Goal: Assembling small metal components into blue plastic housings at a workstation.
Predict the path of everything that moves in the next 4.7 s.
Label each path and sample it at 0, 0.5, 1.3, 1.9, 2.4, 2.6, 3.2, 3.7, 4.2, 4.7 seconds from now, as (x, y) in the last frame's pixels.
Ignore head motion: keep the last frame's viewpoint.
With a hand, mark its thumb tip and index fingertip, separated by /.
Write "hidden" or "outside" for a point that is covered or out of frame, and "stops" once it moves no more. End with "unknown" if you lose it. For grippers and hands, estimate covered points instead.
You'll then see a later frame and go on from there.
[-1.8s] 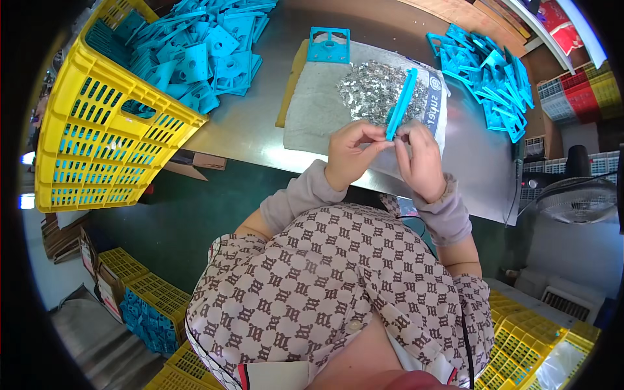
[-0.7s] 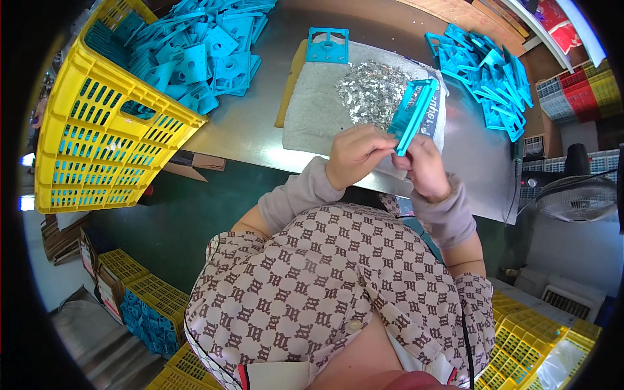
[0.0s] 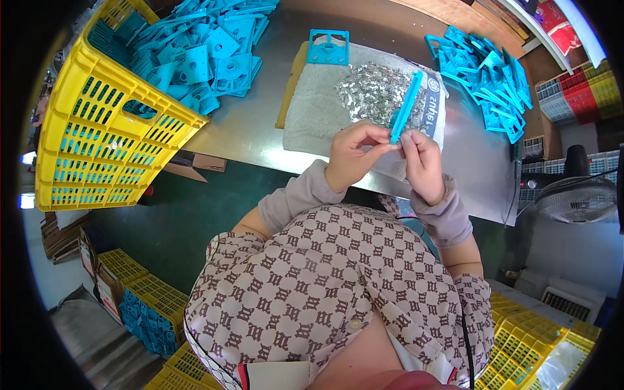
blue plastic housing: (406, 107) (405, 109) (398, 106) (399, 108) (393, 110) (382, 106) (380, 107) (372, 107) stops
left hand: (391, 150)/(388, 137) (390, 149)/(387, 138) (388, 148)/(383, 133) (387, 148)/(383, 134) (383, 144)/(380, 129) (377, 136)/(371, 119) (373, 131)/(369, 117) (366, 127)/(361, 110) stops
right hand: (395, 151)/(398, 146) (395, 151)/(398, 145) (398, 144)/(401, 143) (397, 144)/(402, 141) (406, 133)/(409, 130) (429, 108)/(429, 105) (424, 102)/(426, 101) (432, 105)/(431, 102) (423, 104)/(425, 101) (425, 106)/(427, 104)

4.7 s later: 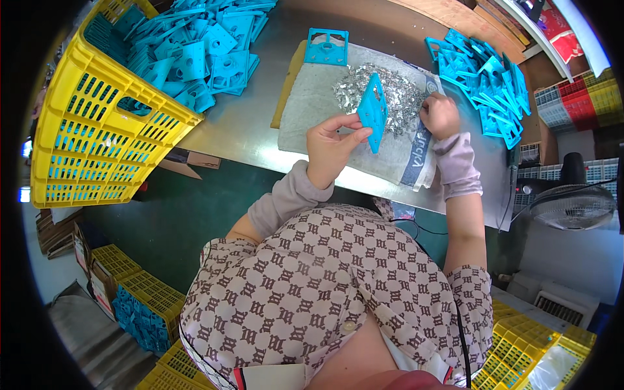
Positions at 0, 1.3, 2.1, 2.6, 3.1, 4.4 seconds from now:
blue plastic housing: (373, 112) (385, 121) (389, 120) (389, 121) (389, 124) (397, 101)
left hand: (366, 134)/(362, 116) (381, 146)/(378, 129) (382, 150)/(383, 134) (381, 150)/(382, 135) (380, 150)/(380, 135) (383, 138)/(391, 114)
right hand: (424, 109)/(426, 108) (391, 130)/(394, 126) (392, 133)/(394, 132) (394, 140)/(397, 141) (392, 142)/(393, 140) (398, 124)/(400, 132)

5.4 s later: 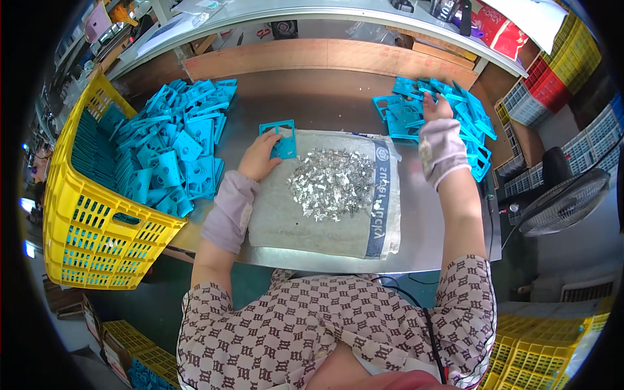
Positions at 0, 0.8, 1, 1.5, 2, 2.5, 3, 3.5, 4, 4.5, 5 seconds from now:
blue plastic housing: (278, 139) (330, 178) (336, 171) (351, 168) (326, 183) (320, 186) (318, 188) (327, 192) (328, 194) (334, 195) (335, 195)
left hand: (280, 161)/(280, 136) (324, 214)/(340, 201) (330, 212)/(347, 200) (333, 191)/(341, 181) (322, 202)/(316, 188) (320, 202)/(312, 189) (317, 199)/(309, 187) (328, 207)/(319, 194) (332, 212)/(322, 199) (335, 221)/(325, 205) (336, 223)/(327, 207)
right hand: (439, 92)/(435, 93) (358, 182)/(355, 177) (367, 176)/(364, 170) (384, 162)/(378, 158) (384, 176)/(376, 175) (380, 176)/(380, 175) (370, 183)/(370, 182) (347, 218)/(348, 215) (348, 223)/(349, 219) (349, 225)/(352, 221) (346, 224)/(349, 225)

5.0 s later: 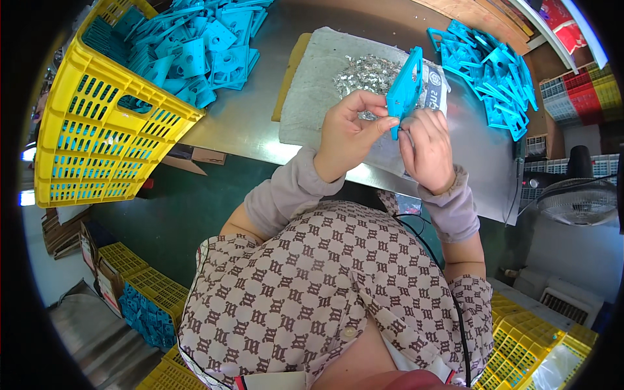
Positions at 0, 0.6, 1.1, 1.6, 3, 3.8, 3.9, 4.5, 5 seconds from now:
blue plastic housing: (406, 91) (410, 92) (407, 92) (402, 91) (410, 99) (381, 80) (376, 75) (368, 77) (362, 78)
left hand: (394, 124)/(387, 105) (395, 133)/(390, 113) (393, 130)/(389, 112) (391, 129)/(386, 113) (391, 145)/(388, 131) (378, 120)/(368, 102) (374, 116)/(364, 97) unknown
right hand: (401, 131)/(405, 132) (402, 135)/(404, 133) (400, 130)/(405, 130) (400, 131)/(403, 125) (392, 142)/(395, 147) (396, 129)/(397, 129) (397, 128)/(398, 126) (380, 130)/(382, 130) (384, 127)/(383, 122)

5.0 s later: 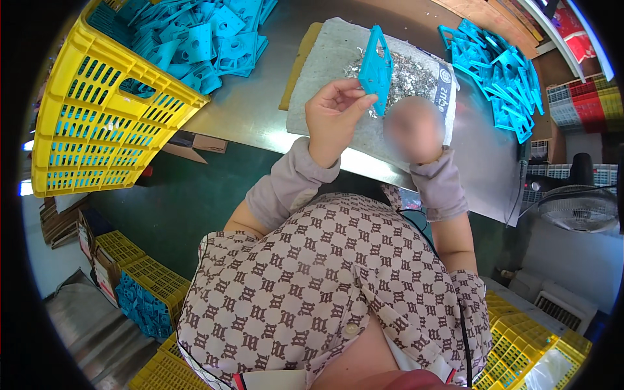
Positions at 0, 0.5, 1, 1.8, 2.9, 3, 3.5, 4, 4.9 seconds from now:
blue plastic housing: (376, 70) (398, 77) (401, 79) (406, 79) (401, 80) (402, 80) (408, 83) (392, 79) (368, 74)
left hand: (371, 99)/(361, 83) (389, 117)/(382, 99) (390, 121)/(383, 99) (392, 128)/(388, 109) (389, 125)/(383, 105) (391, 125)/(385, 105) (393, 130)/(390, 113) (384, 121)/(381, 103) (367, 106)/(360, 86)
right hand: (394, 121)/(393, 116) (399, 115)/(401, 106) (401, 120)/(404, 112) (406, 120)/(407, 120) (404, 122)/(405, 119) (402, 120)/(406, 117) (399, 121)/(402, 121) (404, 116)/(404, 115) (390, 121)/(391, 120)

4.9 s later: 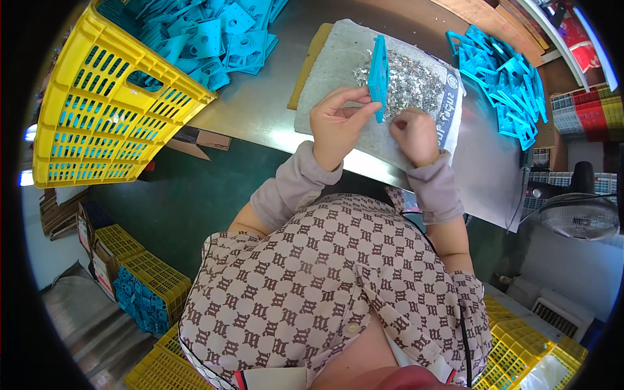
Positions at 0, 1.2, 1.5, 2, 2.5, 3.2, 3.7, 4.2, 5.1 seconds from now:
blue plastic housing: (378, 77) (401, 95) (412, 101) (414, 105) (417, 100) (421, 104) (421, 104) (417, 104) (418, 99)
small metal component: (392, 121) (412, 121) (416, 112) hidden hidden hidden hidden hidden hidden
left hand: (376, 108)/(370, 88) (394, 120)/(391, 100) (405, 129)/(406, 111) (407, 134)/(408, 118) (406, 137)/(410, 121) stops
right hand: (397, 125)/(397, 123) (415, 127)/(419, 124) (415, 117)/(419, 113) (418, 120)/(425, 115) (418, 126)/(422, 122) (418, 124)/(423, 133) (423, 126)/(427, 129) (415, 133)/(416, 138) (416, 124)/(419, 129)

